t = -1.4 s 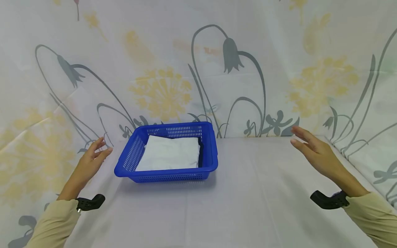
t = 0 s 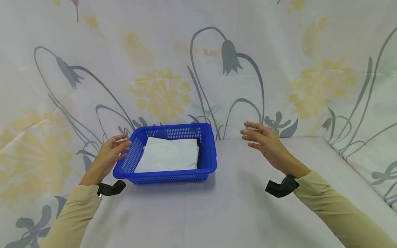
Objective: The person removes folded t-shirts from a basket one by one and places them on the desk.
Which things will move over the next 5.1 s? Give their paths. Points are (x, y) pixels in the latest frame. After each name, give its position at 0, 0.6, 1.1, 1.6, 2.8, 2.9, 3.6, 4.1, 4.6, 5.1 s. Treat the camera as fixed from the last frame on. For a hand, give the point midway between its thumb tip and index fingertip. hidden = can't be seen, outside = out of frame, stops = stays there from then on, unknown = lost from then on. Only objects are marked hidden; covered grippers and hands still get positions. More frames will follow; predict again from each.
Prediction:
left hand: (131, 138) (137, 139) (142, 142) (145, 144) (150, 152) stops
right hand: (245, 128) (229, 129) (218, 133) (208, 138) (193, 148) (193, 148) (193, 152) (192, 151) (189, 149) (189, 150)

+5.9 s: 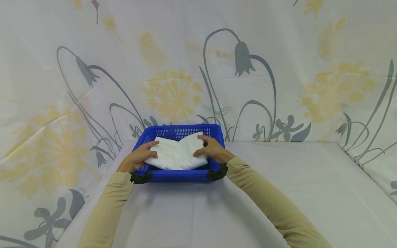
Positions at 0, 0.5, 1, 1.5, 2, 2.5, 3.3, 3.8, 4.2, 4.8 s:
folded white t-shirt: (179, 154) (180, 149) (185, 145) (192, 142) (204, 140) (222, 136) (252, 135) (266, 135) (275, 137) (286, 143)
left hand: (161, 148) (162, 145) (165, 140) (171, 139) (180, 138) (195, 133) (221, 133) (235, 134) (243, 135) (256, 141)
right hand: (198, 145) (201, 141) (207, 136) (216, 133) (230, 131) (250, 128) (280, 128) (297, 128) (306, 130) (317, 136)

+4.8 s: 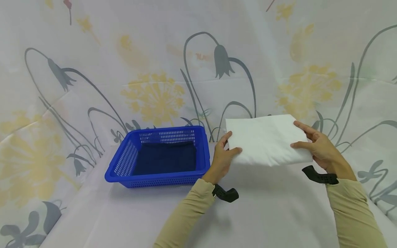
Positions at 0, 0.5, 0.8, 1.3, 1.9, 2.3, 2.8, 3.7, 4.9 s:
folded white t-shirt: (265, 141) (267, 148) (266, 151) (263, 155) (262, 159) stops
left hand: (238, 140) (242, 147) (242, 149) (241, 152) (242, 158) (241, 156) (240, 157) (238, 158) (244, 149)
right hand: (293, 133) (292, 140) (290, 143) (287, 148) (285, 151) (284, 148) (283, 152) (285, 154) (288, 138)

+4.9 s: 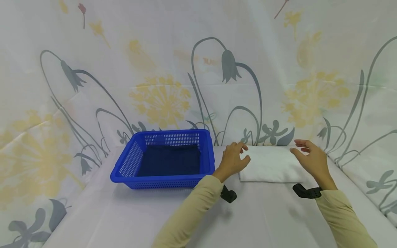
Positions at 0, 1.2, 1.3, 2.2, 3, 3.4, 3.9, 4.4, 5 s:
left hand: (250, 153) (222, 159) (219, 158) (181, 153) (156, 143) (153, 145) (149, 148) (149, 156) (150, 159)
right hand: (294, 144) (265, 148) (262, 149) (228, 142) (203, 142) (196, 143) (191, 145) (189, 146) (189, 149)

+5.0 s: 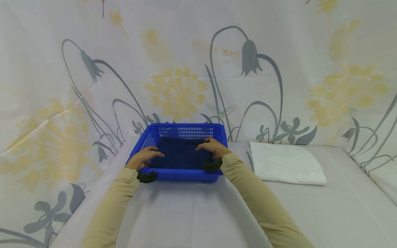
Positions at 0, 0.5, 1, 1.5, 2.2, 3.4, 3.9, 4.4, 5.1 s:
folded navy blue t-shirt: (182, 154) (182, 154) (181, 154) (180, 155) (180, 154) (182, 150) (184, 147) (190, 144) (199, 141)
left hand: (163, 152) (163, 154) (164, 156) (164, 155) (164, 152) (163, 143) (164, 139) (166, 137) (172, 134)
right hand: (203, 144) (202, 147) (200, 149) (201, 151) (199, 147) (201, 139) (205, 135) (212, 133) (223, 130)

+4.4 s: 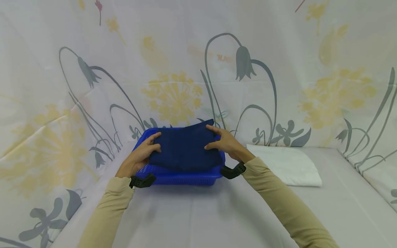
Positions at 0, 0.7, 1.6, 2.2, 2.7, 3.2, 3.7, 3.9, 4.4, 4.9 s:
folded navy blue t-shirt: (185, 147) (194, 144) (211, 148) (233, 155) (250, 161) (269, 174) (282, 185) (286, 191) (294, 201) (301, 211)
left hand: (163, 141) (169, 138) (181, 141) (201, 146) (217, 151) (234, 163) (248, 173) (252, 178) (261, 189) (270, 199)
right hand: (208, 136) (219, 133) (239, 138) (260, 143) (280, 150) (297, 163) (311, 173) (315, 179) (323, 189) (330, 197)

